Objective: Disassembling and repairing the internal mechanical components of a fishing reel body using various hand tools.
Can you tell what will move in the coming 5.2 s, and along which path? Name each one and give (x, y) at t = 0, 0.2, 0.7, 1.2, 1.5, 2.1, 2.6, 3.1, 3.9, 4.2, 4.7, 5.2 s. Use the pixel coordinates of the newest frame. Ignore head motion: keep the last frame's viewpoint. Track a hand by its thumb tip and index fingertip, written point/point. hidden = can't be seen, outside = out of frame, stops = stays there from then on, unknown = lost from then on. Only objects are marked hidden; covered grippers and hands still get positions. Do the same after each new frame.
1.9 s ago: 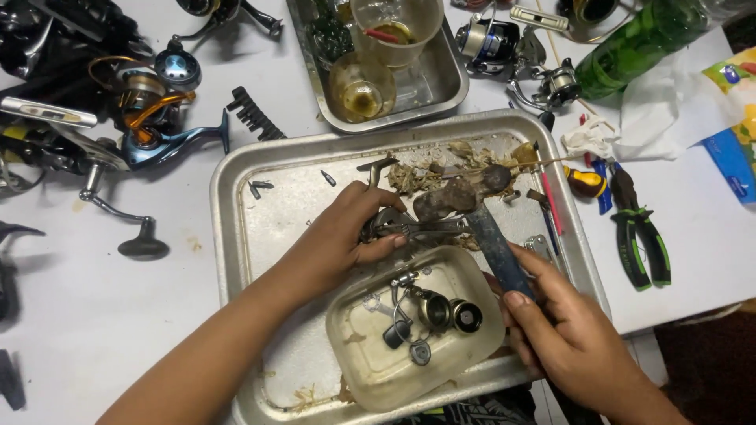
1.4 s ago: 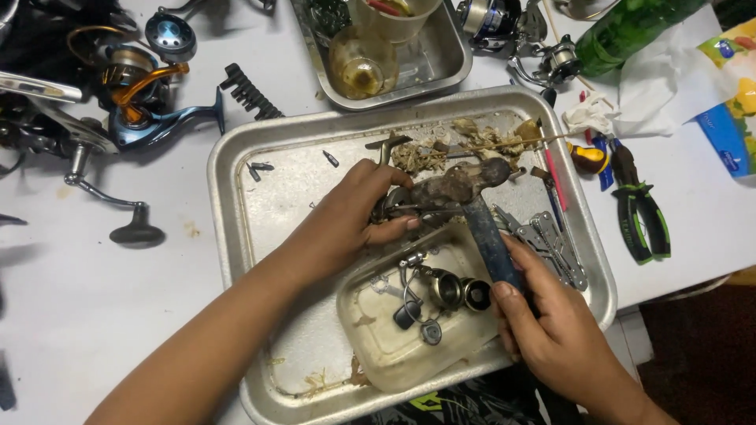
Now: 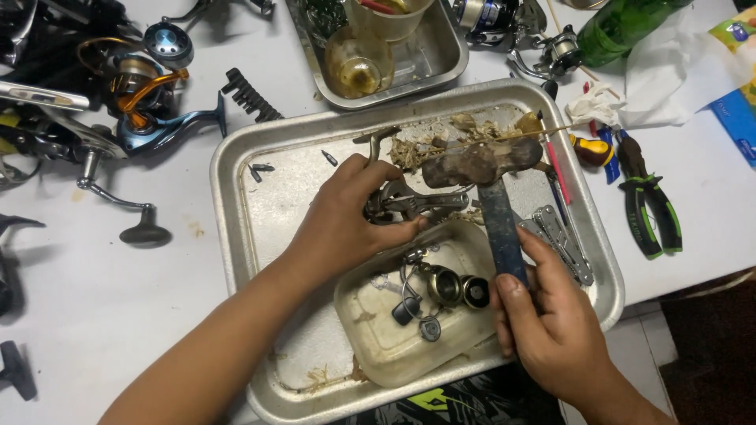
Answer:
hammer with dark blue handle: (506, 248) (504, 248) (492, 249) (490, 246) (484, 241) (506, 230) (710, 171) (707, 142) (672, 97) stops
silver adjustable wrench: (425, 203) (424, 203) (424, 208) (416, 201) (412, 202) (415, 195) (415, 197) (420, 192) (408, 190) (410, 187) (572, 125) (666, 150)
bronze fishing reel body: (380, 196) (379, 196) (381, 202) (383, 198) (381, 201) (380, 193) (375, 197) (363, 195) (373, 193) (366, 190) (362, 184) (360, 183)
left hand: (422, 230)/(404, 185) (421, 232)/(401, 187) (421, 233)/(403, 190) (425, 234)/(404, 201) (418, 233)/(395, 206) (418, 229)/(392, 200) (413, 226)/(390, 205) (400, 228)/(378, 201) (406, 221)/(383, 189) (407, 218)/(380, 182) (401, 215)/(380, 181) (381, 205)/(377, 179)
right hand: (504, 283)/(509, 229) (505, 280)/(505, 224) (497, 280)/(487, 215) (496, 281)/(494, 220) (496, 281)/(491, 217) (509, 256)/(505, 201) (706, 196)/(732, 138) (699, 164)/(712, 125) (426, 209)/(414, 184) (429, 199)/(423, 183) (575, 153)/(579, 126) (660, 168)/(671, 162)

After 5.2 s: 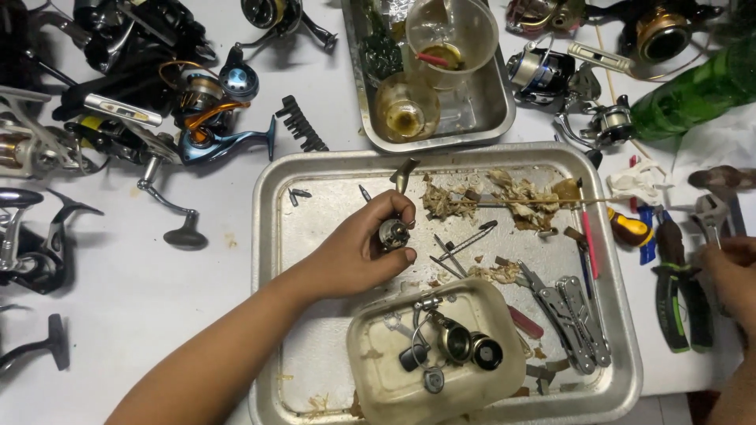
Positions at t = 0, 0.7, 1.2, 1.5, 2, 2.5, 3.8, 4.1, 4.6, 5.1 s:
silver adjustable wrench: (713, 230) (704, 230) (700, 237) (696, 246) stops
bronze fishing reel body: (393, 229) (390, 226) (390, 224) (394, 232) (398, 235) (406, 237) (409, 236) (414, 237) (412, 231) (409, 229)
left hand: (410, 254)/(410, 228) (387, 233)/(403, 228) (384, 236)/(399, 227) (386, 250)/(403, 238) (398, 256)/(413, 235) (406, 264)/(425, 213) (409, 252)/(433, 207) (415, 262)/(441, 210) (412, 238)/(438, 200) (401, 221)/(433, 196)
right hand: (704, 248)/(718, 243) (697, 248)/(707, 243) (699, 213)/(698, 201) (472, 262)/(469, 243) (420, 256)/(418, 232) (428, 253)/(426, 221) (425, 254)/(418, 234) (423, 261)/(423, 243) (429, 250)/(423, 238) (419, 245)/(419, 222)

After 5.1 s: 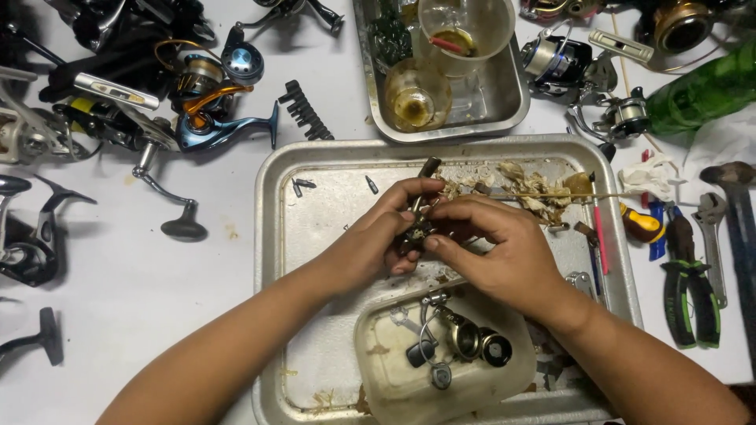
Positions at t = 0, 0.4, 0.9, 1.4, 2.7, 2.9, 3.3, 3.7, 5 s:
bronze fishing reel body: (416, 226) (413, 230) (419, 230) (419, 220) (417, 220) (421, 221) (414, 211) (419, 217) (432, 214)
left hand: (408, 217)/(441, 191) (413, 204)/(443, 195) (412, 219)/(435, 195) (414, 218)/(442, 186) (424, 226)/(446, 182) (422, 218)/(443, 180) (403, 204)/(435, 178) (413, 216)/(441, 187) (436, 218)/(438, 189)
right hand: (428, 243)/(427, 218) (416, 260)/(428, 216) (425, 249)/(429, 212) (443, 234)/(434, 222) (437, 228)/(434, 220) (442, 230)/(436, 218) (437, 230)/(441, 211) (441, 232)/(436, 223) (450, 222)/(453, 205)

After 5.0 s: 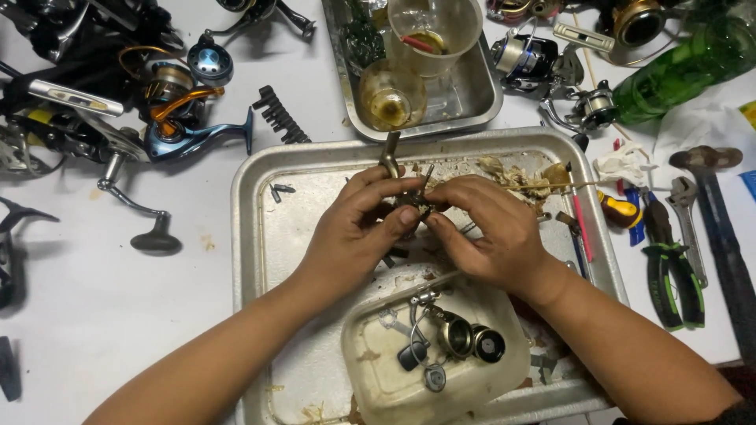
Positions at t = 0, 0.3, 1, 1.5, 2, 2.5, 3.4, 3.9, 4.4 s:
left hand: (412, 210)/(414, 182) (408, 213)/(414, 190) (408, 222)/(401, 192) (409, 233)/(400, 196) (418, 244)/(409, 204) (416, 241)/(408, 203) (411, 225)/(417, 188) (407, 228)/(422, 193) (401, 237)/(423, 195)
right hand: (428, 213)/(429, 196) (429, 219)/(427, 205) (426, 219)/(424, 201) (423, 231)/(431, 205) (432, 227)/(432, 206) (428, 229)/(426, 211) (434, 220)/(428, 192) (424, 221)/(420, 197) (418, 231)/(414, 205)

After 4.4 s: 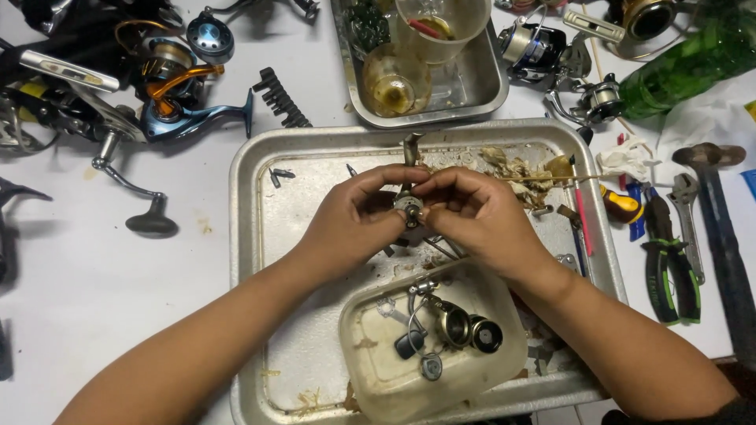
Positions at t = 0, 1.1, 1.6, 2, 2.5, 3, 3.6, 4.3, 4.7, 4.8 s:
bronze fishing reel body: (409, 205) (409, 209) (408, 198) (353, 161) (325, 222) (338, 214) (340, 220) (320, 219) stops
left hand: (402, 224)/(426, 182) (414, 222)/(433, 165) (406, 214)/(428, 163) (346, 155)/(354, 150) (344, 207)/(336, 181) (365, 227)/(354, 187) (366, 237)/(359, 197) (343, 223)/(330, 187) stops

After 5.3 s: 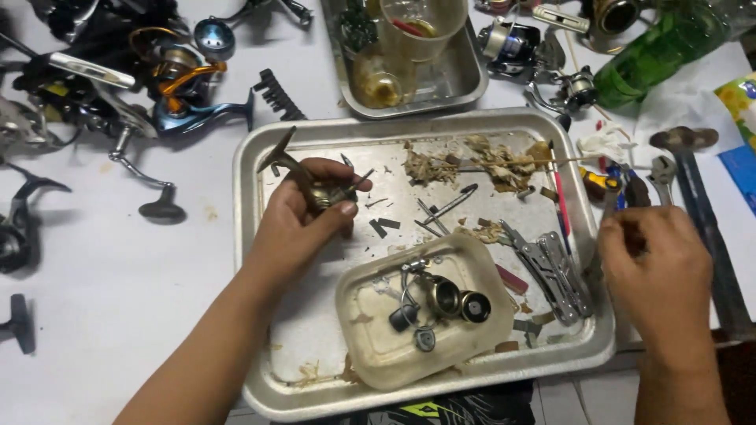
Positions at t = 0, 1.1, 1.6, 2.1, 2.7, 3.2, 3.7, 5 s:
bronze fishing reel body: (321, 194) (339, 212) (339, 216) (336, 216) (309, 192) (298, 177) (299, 172) (269, 182)
slim ring spanner: hidden (414, 223) (412, 227) (413, 230) (412, 181) (549, 208) (563, 228) (563, 228)
left hand: (355, 208)/(348, 177) (380, 233)/(375, 190) (378, 225)/(370, 207) (376, 225)/(367, 209) (349, 207)/(327, 154) (287, 158)/(300, 143) (282, 154)/(300, 142) (258, 180)/(274, 168)
right hand: (612, 230)/(613, 226) (404, 234)/(386, 210) (397, 237)/(383, 217) (403, 242)/(398, 212) (434, 203)/(427, 184) (591, 261)/(561, 213) (594, 259)/(589, 236) (708, 213)/(711, 197)

